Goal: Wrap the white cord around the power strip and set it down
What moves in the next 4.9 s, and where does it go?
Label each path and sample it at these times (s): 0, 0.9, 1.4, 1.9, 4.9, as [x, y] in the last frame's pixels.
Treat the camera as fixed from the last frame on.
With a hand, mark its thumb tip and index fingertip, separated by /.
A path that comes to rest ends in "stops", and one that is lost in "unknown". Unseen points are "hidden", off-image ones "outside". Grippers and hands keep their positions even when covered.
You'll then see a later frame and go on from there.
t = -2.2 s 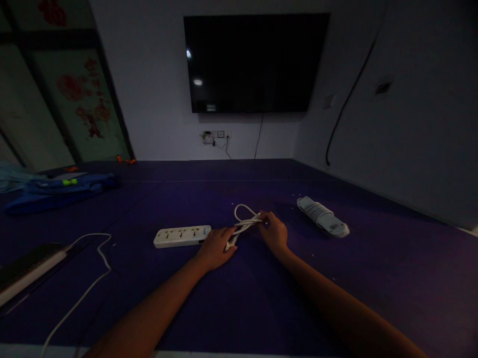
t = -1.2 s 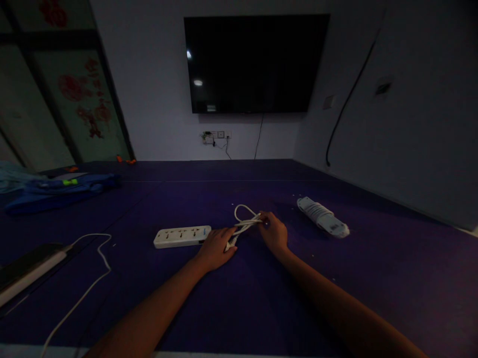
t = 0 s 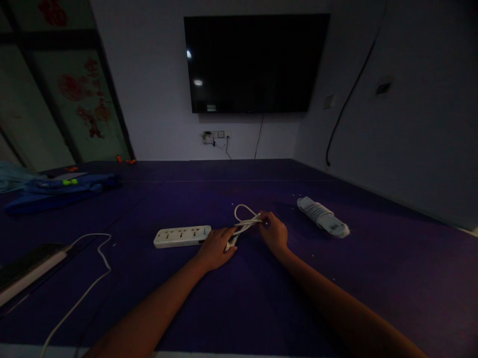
right hand: [260, 223]/[260, 221] [258, 225]/[253, 224] [256, 229]/[249, 227] [254, 229]/[248, 227] [258, 228]/[252, 222]

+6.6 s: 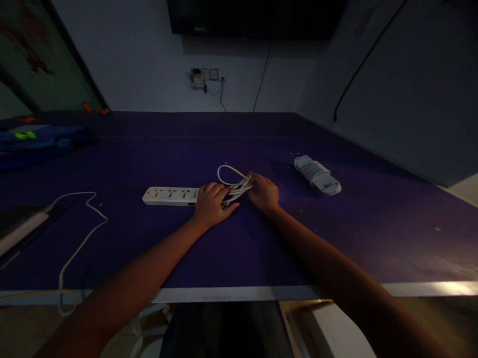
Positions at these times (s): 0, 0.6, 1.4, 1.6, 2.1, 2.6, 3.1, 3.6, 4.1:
left hand: [240, 205]/[231, 192] [234, 201]/[234, 189] [234, 201]/[234, 192] [233, 203]/[234, 194] [233, 203]/[234, 193] [232, 202]/[234, 192] [232, 207]/[238, 189] [232, 203]/[233, 196] [225, 197]/[227, 195]

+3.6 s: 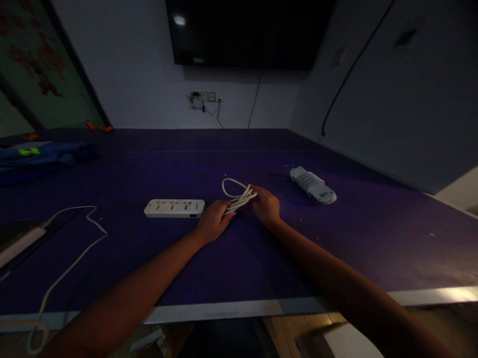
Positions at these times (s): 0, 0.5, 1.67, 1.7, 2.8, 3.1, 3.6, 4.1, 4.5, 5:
white power strip cord: [240, 199] [234, 196] [232, 191] [232, 191] [235, 193] [236, 194] [234, 198] stops
left hand: [234, 213]/[235, 206] [228, 207]/[229, 205] [221, 201]/[226, 204] [222, 201]/[226, 204] [223, 203]/[221, 198] [224, 205]/[221, 201] [224, 204]/[219, 202] [211, 196]/[217, 202] [209, 194]/[215, 202] [213, 197]/[217, 202]
right hand: [253, 197]/[247, 187] [246, 196]/[245, 186] [239, 200]/[238, 202] [239, 200]/[238, 202] [243, 198]/[244, 182] [244, 199]/[248, 180] [245, 201]/[241, 188] [245, 205]/[241, 194] [244, 203]/[247, 200] [248, 194]/[247, 199]

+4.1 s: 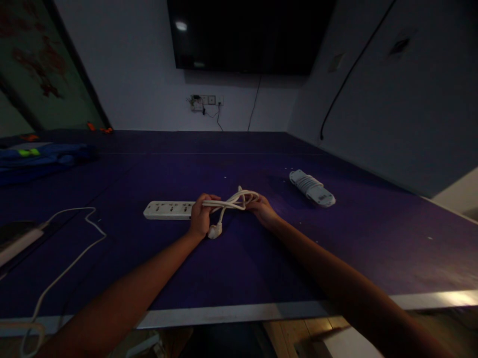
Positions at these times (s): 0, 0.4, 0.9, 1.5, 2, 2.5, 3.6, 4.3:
white power strip cord: [232, 203] [232, 203] [234, 201] [235, 203] [235, 202] [238, 200] [247, 196] [245, 198]
left hand: [210, 198]/[216, 204] [209, 196]/[215, 204] [213, 199]/[217, 204] [216, 201]/[221, 206] [213, 197]/[219, 202] [219, 199]/[224, 205] [238, 222]/[228, 196] [235, 215]/[231, 205]
right hand: [245, 207]/[241, 196] [244, 206]/[246, 203] [247, 197]/[247, 202] [245, 197]/[244, 201] [241, 214]/[245, 189] [269, 231]/[243, 210] unknown

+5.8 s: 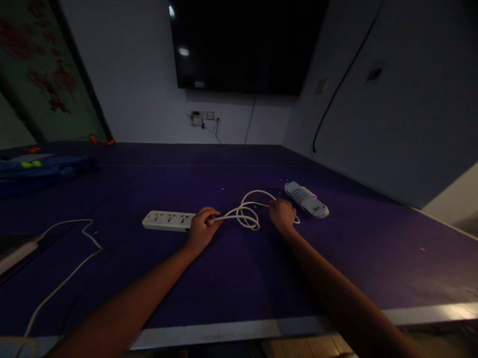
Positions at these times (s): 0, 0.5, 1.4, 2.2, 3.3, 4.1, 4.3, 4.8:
left hand: [224, 219]/[221, 218] [224, 222]/[226, 223] [234, 235]/[237, 231] [208, 210]/[213, 215] [176, 205]/[183, 208] stops
right hand: [272, 202]/[270, 205] [256, 204]/[258, 202] [248, 210]/[247, 210] [283, 193]/[281, 193] [302, 195]/[299, 194] [280, 202]/[276, 202] [279, 203]/[274, 202] [282, 198]/[284, 187]

